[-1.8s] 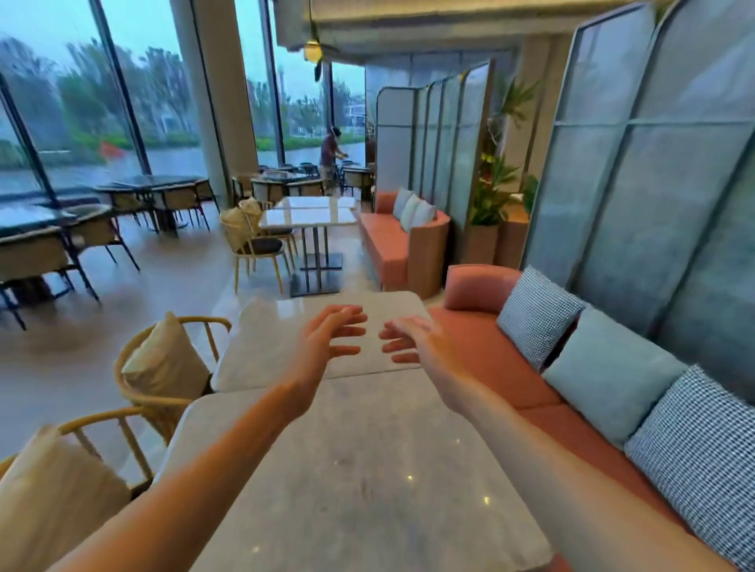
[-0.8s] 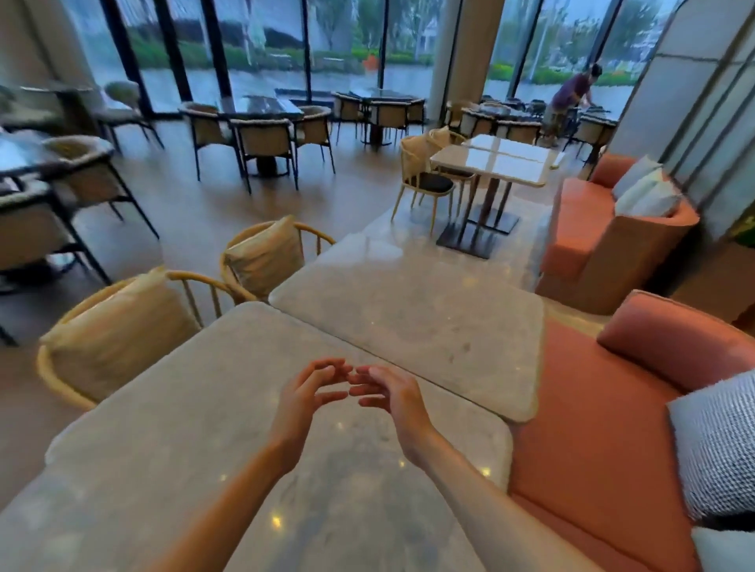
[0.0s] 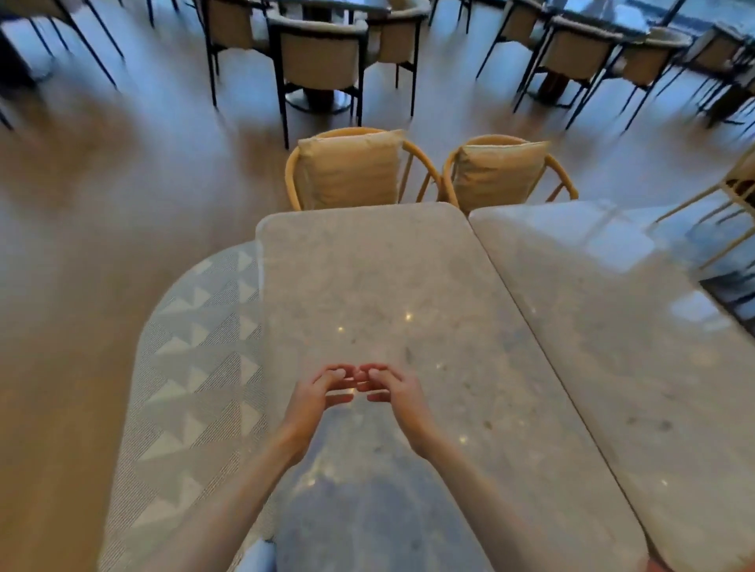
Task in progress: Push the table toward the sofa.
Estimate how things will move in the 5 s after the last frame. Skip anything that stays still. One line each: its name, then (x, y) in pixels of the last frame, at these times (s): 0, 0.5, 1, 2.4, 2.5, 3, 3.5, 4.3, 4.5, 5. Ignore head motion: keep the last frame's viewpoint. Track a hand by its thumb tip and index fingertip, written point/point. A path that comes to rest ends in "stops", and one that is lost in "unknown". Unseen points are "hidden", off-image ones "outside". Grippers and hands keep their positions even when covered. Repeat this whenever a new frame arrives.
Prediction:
beige speckled marble table: (395, 366) (395, 366) (395, 366) (409, 382) (409, 382) (410, 381) (410, 380) (419, 371) stops
left hand: (338, 374)/(356, 373) (402, 510)/(410, 504) (405, 571)/(422, 569) outside outside outside outside (423, 556)/(438, 556) (401, 519)/(417, 518) (348, 416)/(358, 413)
right hand: (372, 372)/(359, 371) (432, 489)/(420, 493) outside outside outside outside outside (492, 526)/(483, 535) (465, 495)/(457, 503) (367, 425)/(365, 421)

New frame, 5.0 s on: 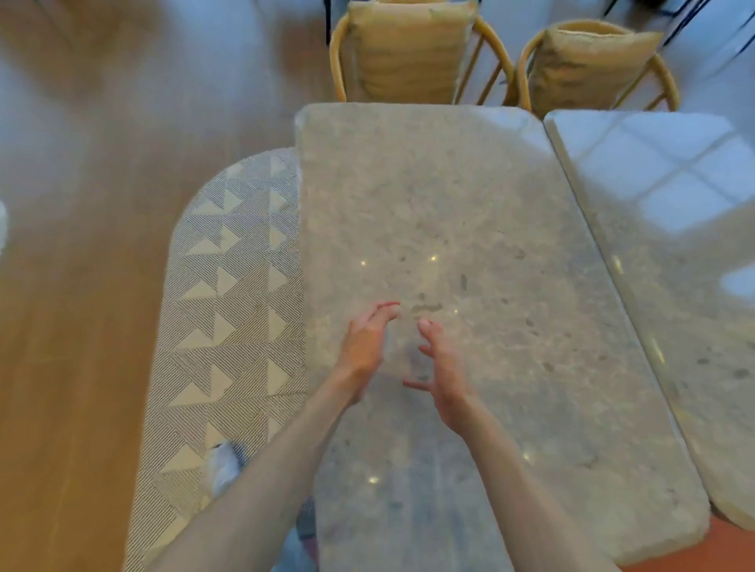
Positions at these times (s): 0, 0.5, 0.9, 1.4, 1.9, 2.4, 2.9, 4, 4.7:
left hand: (397, 309)/(408, 308) (161, 156)/(193, 151) outside outside outside outside outside outside outside
right hand: (417, 322)/(413, 319) (195, 172)/(243, 169) outside outside outside outside outside outside outside

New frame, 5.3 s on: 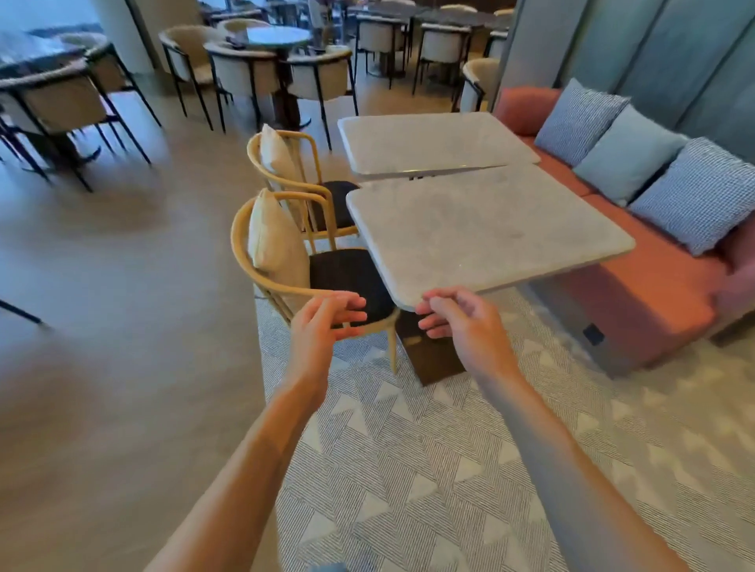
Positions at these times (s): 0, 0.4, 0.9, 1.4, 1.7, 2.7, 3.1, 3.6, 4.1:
light grey marble table: (484, 226) (484, 226) (460, 219) (464, 223) (465, 223) (465, 220) (460, 221) (452, 218) (447, 218)
left hand: (343, 300)/(358, 300) (402, 264)/(407, 261) (434, 281)/(418, 271) (430, 276)/(419, 273) (427, 277)/(418, 271) (425, 275)/(416, 273) (413, 267)/(407, 262) (403, 260)/(399, 256) (392, 254)/(391, 250)
right hand: (434, 300)/(423, 300) (420, 276)/(418, 276) (452, 265)/(458, 255) (455, 267)/(456, 258) (456, 266)/(456, 258) (453, 263)/(455, 257) (442, 259)/(444, 254) (433, 253)/(436, 251) (424, 250)/(428, 247)

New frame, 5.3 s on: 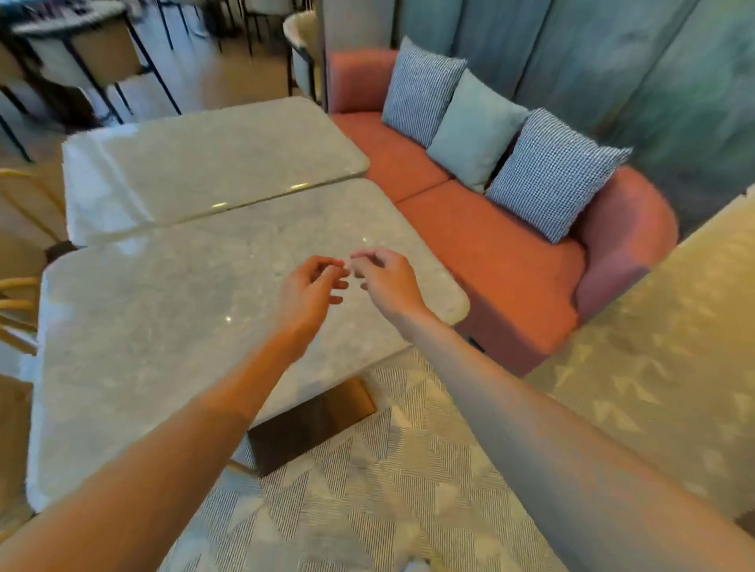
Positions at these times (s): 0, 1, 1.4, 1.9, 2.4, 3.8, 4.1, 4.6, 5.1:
light grey marble table: (242, 313) (242, 313) (242, 313) (242, 313) (242, 313) (274, 307) (286, 300) (299, 288) (301, 294)
left hand: (333, 268)/(344, 265) (360, 154)/(370, 144) (335, 200)/(335, 186) (390, 254)/(386, 242) (430, 264)/(426, 254) (429, 247)/(423, 257) (438, 244)/(430, 251) (444, 241)/(441, 240) (444, 251)/(436, 258)
right hand: (354, 259)/(348, 262) (372, 149)/(367, 153) (335, 179)/(330, 186) (377, 216)/(372, 224) (385, 213)/(389, 218) (384, 197)/(383, 211) (392, 194)/(391, 208) (399, 193)/(398, 207) (395, 194)/(400, 208)

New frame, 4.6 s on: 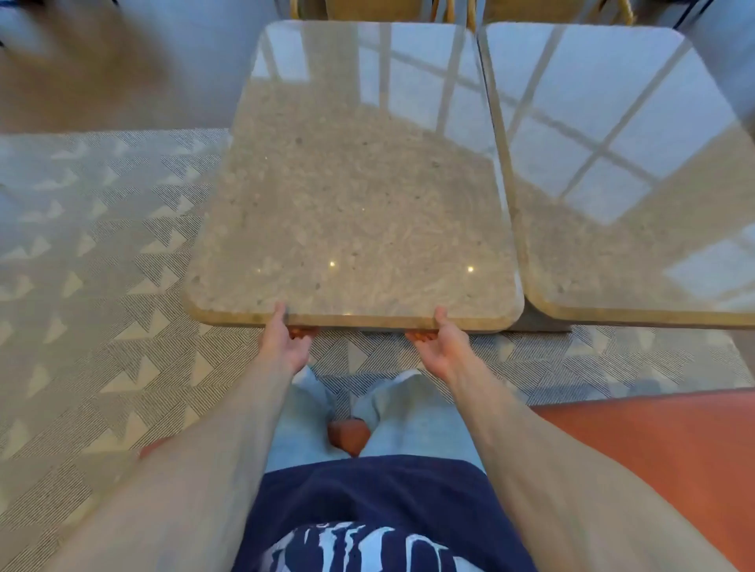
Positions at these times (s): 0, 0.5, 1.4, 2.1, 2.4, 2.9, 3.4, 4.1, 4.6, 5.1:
left hand: (289, 301)/(299, 304) (279, 294)/(297, 307) (287, 219)/(291, 222) (100, 54)/(112, 53) outside (159, 18)/(170, 30) outside outside outside outside/(393, 13)
right hand: (433, 307)/(422, 313) (435, 303)/(417, 312) (378, 224)/(370, 235) (141, 58)/(130, 62) outside (184, 22)/(174, 23) outside (336, 3)/(335, 30) outside/(336, 13) outside/(332, 22)

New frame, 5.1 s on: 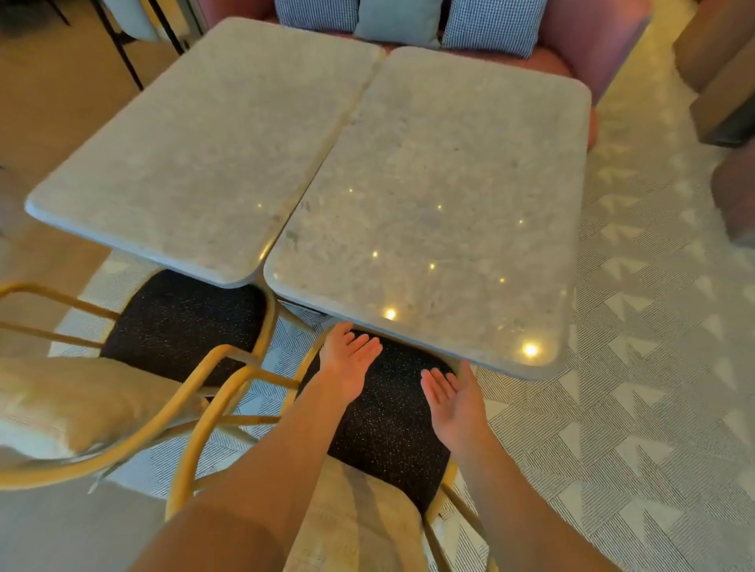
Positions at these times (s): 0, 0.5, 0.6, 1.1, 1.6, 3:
light grey marble table: (448, 189) (434, 186) (429, 186) (420, 211) (416, 207) (247, 278)
left hand: (354, 326)/(352, 337) (327, 274)/(331, 285) (326, 277)/(331, 290) (324, 285)/(324, 293) (317, 279)/(318, 287) (43, 374)/(100, 363)
right hand: (457, 361)/(448, 371) (443, 324)/(438, 328) (443, 324)/(439, 328) (438, 325)/(431, 328) (434, 326)/(432, 330) (265, 456)/(271, 433)

